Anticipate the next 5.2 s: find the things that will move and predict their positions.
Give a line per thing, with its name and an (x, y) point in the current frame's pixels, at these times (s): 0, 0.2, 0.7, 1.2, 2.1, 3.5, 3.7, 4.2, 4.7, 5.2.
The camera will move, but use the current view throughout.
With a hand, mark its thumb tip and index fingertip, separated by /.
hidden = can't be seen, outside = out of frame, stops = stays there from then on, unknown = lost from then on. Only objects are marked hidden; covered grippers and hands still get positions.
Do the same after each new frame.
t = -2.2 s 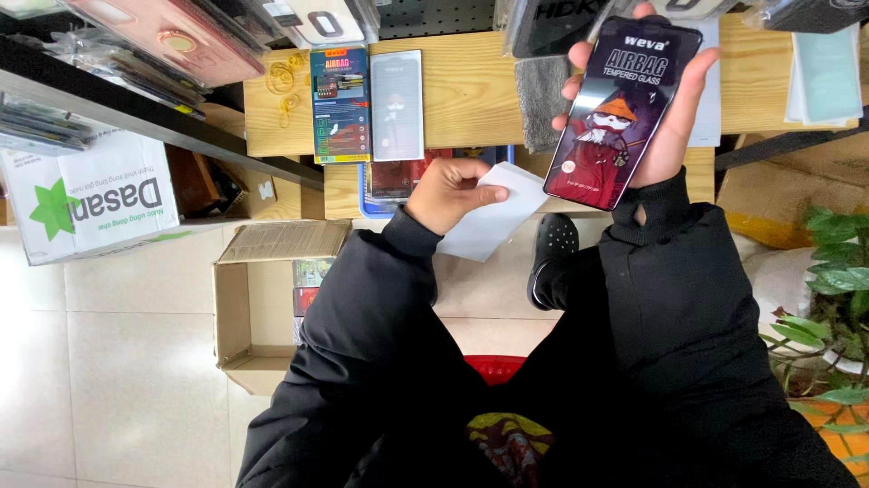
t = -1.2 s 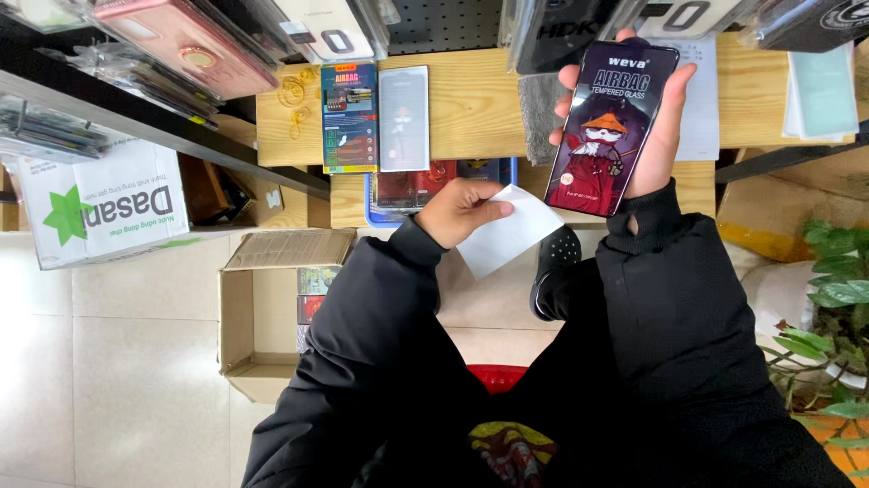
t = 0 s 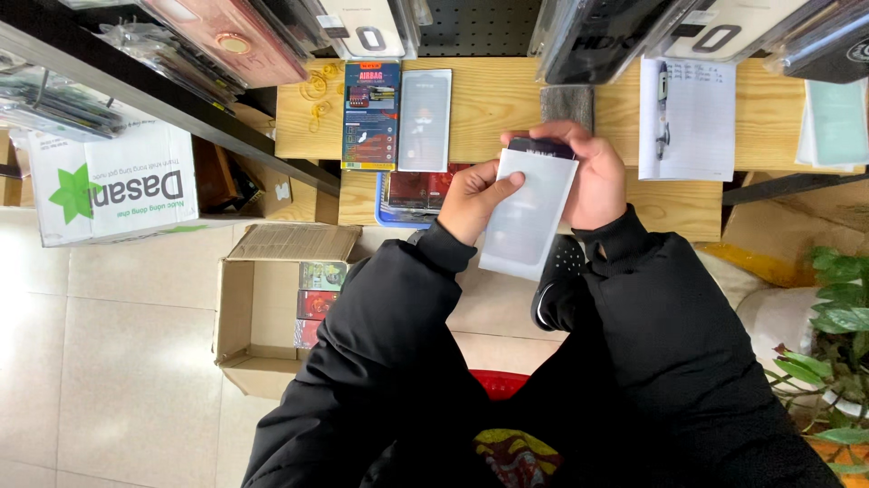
Weva tempered glass screen protector: (530, 203) (515, 203) (465, 156) (509, 143) (511, 136) (520, 150) (518, 149) (504, 145) (514, 131) (508, 119)
translucent white sleeve: (527, 214) (513, 206) (465, 156) (509, 143) (511, 136) (520, 150) (518, 149) (504, 145) (514, 131) (508, 119)
left hand: (521, 176)/(521, 179) (508, 165)/(509, 172) (435, 126)/(436, 123) (501, 151)/(456, 139) (472, 140)/(462, 131) (504, 155)/(466, 133) (506, 155)/(464, 144) (473, 138)/(449, 133) (459, 133)/(421, 110) (440, 135)/(427, 124)
right hand: (574, 142)/(531, 130) (558, 148)/(531, 139) (485, 198)/(497, 202) (516, 148)/(556, 131) (544, 126)/(557, 143) (514, 150)/(562, 133) (514, 150)/(563, 141) (538, 136)/(544, 134) (547, 134)/(544, 132) (496, 164)/(488, 159)

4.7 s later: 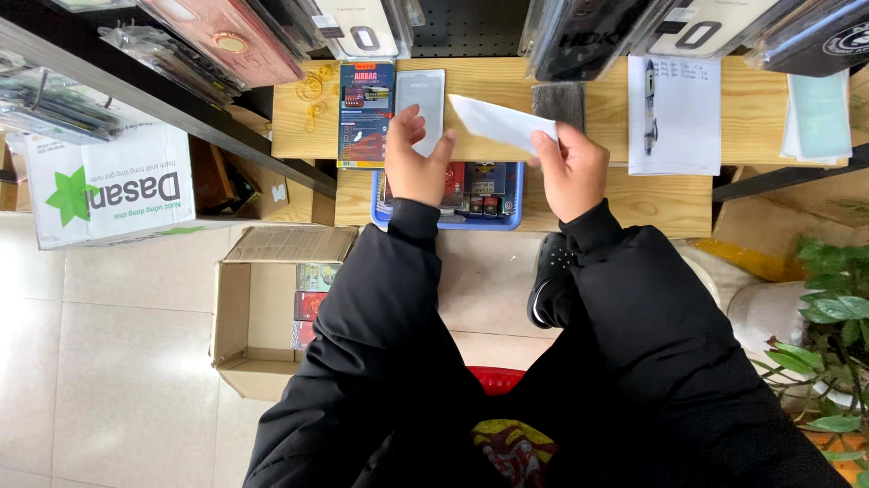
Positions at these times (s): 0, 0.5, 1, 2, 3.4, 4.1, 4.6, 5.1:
Weva tempered glass screen protector: (421, 114) (421, 114) (421, 114) (417, 123) (462, 184) (457, 146) (545, 215) (616, 145)
translucent white sleeve: (421, 114) (421, 114) (421, 114) (417, 123) (462, 184) (463, 170) (539, 242) (548, 259)
left hand: (452, 134)/(415, 111) (434, 136)/(422, 125) (447, 140)/(445, 137) (425, 153)/(419, 178) (450, 142)/(494, 154) (451, 132)/(492, 146) (543, 223)/(567, 221) (532, 215)/(589, 236)
right hand: (537, 132)/(535, 131) (490, 164)/(481, 159) (487, 169)/(479, 153) (517, 151)/(523, 138) (478, 208)/(473, 219) (473, 218)/(477, 216) (596, 175)/(530, 125) (701, 97)/(647, 54)

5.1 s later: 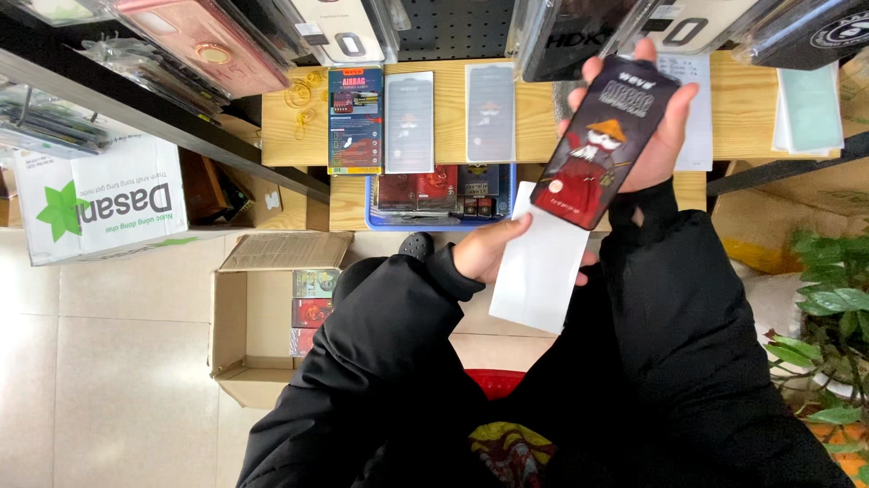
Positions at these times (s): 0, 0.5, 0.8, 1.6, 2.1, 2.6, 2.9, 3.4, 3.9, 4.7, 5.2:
Weva tempered glass screen protector: (606, 142) (509, 212) (497, 216) (470, 195) (420, 169) (476, 199) (459, 188) (456, 189) (482, 204) (467, 191) (481, 199)
translucent white sleeve: (540, 260) (507, 228) (499, 219) (460, 187) (421, 161) (471, 190) (456, 181) (453, 181) (477, 193) (464, 183) (464, 196)
left hand: (525, 215)/(583, 234) (469, 169)/(547, 187) (456, 165)/(533, 179) (430, 152)/(480, 140) (370, 129)/(437, 115) (448, 156)/(500, 163) (425, 146)/(463, 108) (415, 143)/(462, 134) (455, 154)/(498, 152) (426, 149)/(479, 126) (459, 154)/(496, 144)
right hand: (692, 90)/(636, 48) (569, 126)/(528, 110) (538, 146)/(494, 130) (480, 215)/(455, 159) (441, 284)/(408, 239) (507, 195)/(481, 138) (494, 214)/(484, 145) (459, 255)/(426, 206) (504, 191)/(486, 127) (503, 177)/(495, 113) (477, 218)/(459, 155)

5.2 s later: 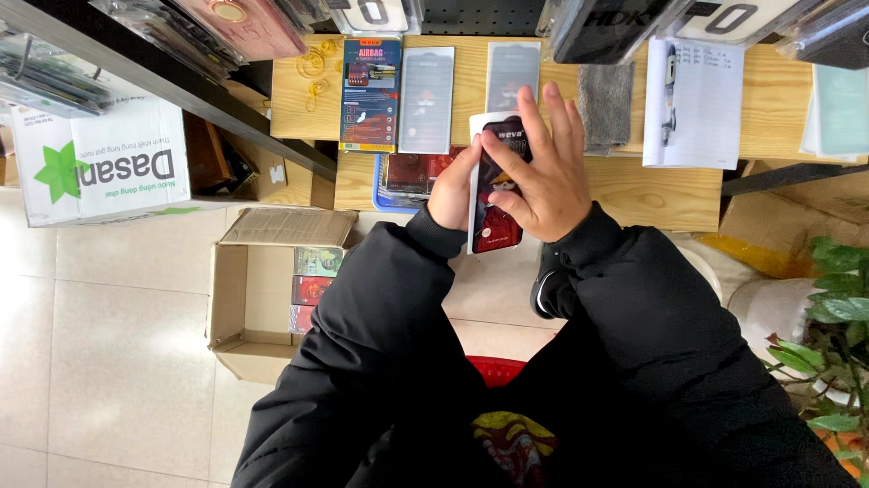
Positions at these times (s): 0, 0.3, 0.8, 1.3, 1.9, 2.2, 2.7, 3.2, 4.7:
Weva tempered glass screen protector: (500, 184) (475, 157) (426, 129) (419, 127) (482, 161) (497, 170) (502, 172) (497, 168) (444, 137)
translucent white sleeve: (482, 180) (470, 149) (425, 125) (419, 124) (479, 153) (490, 162) (484, 159) (485, 157) (462, 145)
left hand: (480, 136)/(520, 127) (432, 106)/(496, 98) (370, 94)/(431, 66) (361, 97)/(397, 54) (441, 115)/(507, 110) (462, 125)/(526, 125) (474, 131)/(519, 115) (463, 128)/(519, 121) (414, 104)/(449, 104)
right hand: (497, 203)/(483, 136) (460, 241)/(438, 187) (463, 247)/(432, 197) (475, 218)/(465, 157) (516, 184)/(495, 125) (533, 166)/(531, 94) (514, 174)/(516, 104) (531, 152)/(532, 88) (499, 267)/(477, 205)

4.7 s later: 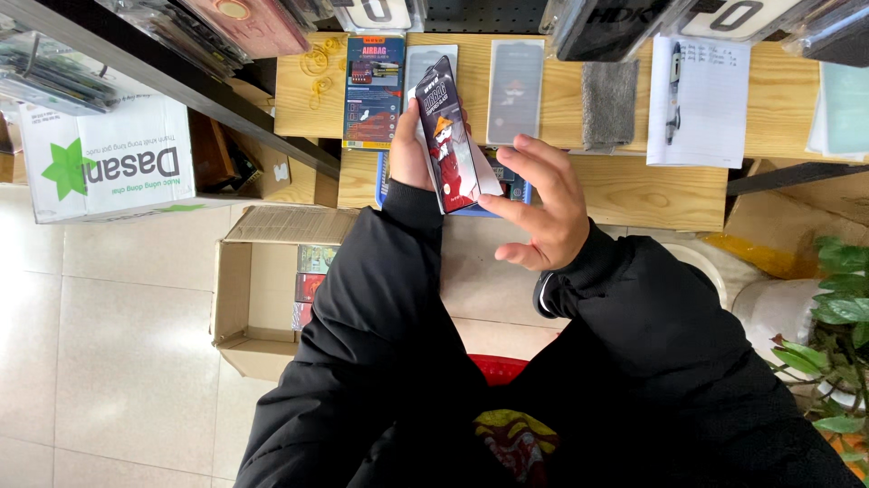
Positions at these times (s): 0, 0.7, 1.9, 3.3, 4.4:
Weva tempered glass screen protector: (447, 136) (430, 129) (437, 134) (447, 141) (517, 180)
translucent white sleeve: (464, 144) (434, 133) (442, 145) (451, 148) (498, 179)
left hand: (417, 102)/(451, 102) (370, 99)/(439, 73) (376, 106)/(405, 69) (383, 105)/(412, 76) (543, 195)/(524, 102)
right hand: (500, 264)/(479, 203) (504, 239)/(486, 179) (508, 223)/(479, 171) (483, 250)/(453, 205) (541, 173)/(508, 134)

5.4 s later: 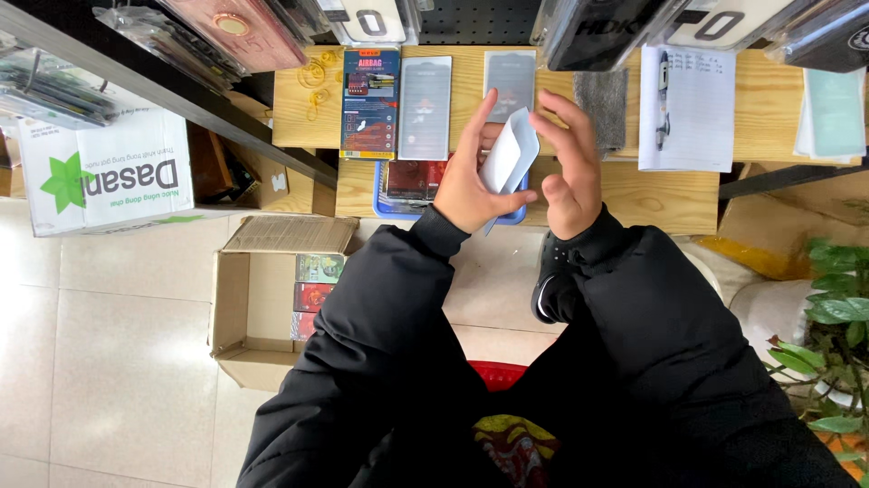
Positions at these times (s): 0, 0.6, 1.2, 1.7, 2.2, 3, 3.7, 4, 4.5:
Weva tempered glass screen protector: (523, 165) (547, 162) (550, 167) (546, 162) (544, 166) (544, 167) (538, 164) (528, 168) (526, 132)
translucent white sleeve: (504, 160) (488, 152) (487, 165) (484, 163) (485, 166) (485, 166) (484, 159) (476, 163) (519, 138)
left hand: (537, 195)/(489, 94) (506, 149)/(484, 93) (497, 150)/(498, 103) (499, 149)/(503, 112) (503, 153)/(509, 110) (502, 153)/(508, 111) (485, 137)/(499, 108) (458, 131)/(484, 131) (512, 160)/(521, 124)
right hand: (554, 178)/(530, 116) (600, 122)/(534, 96) (597, 121)/(527, 116) (597, 112)/(528, 108) (597, 117)/(528, 109) (591, 119)/(526, 113) (584, 105)/(524, 92) (569, 139)/(525, 97) (515, 151)/(548, 93)

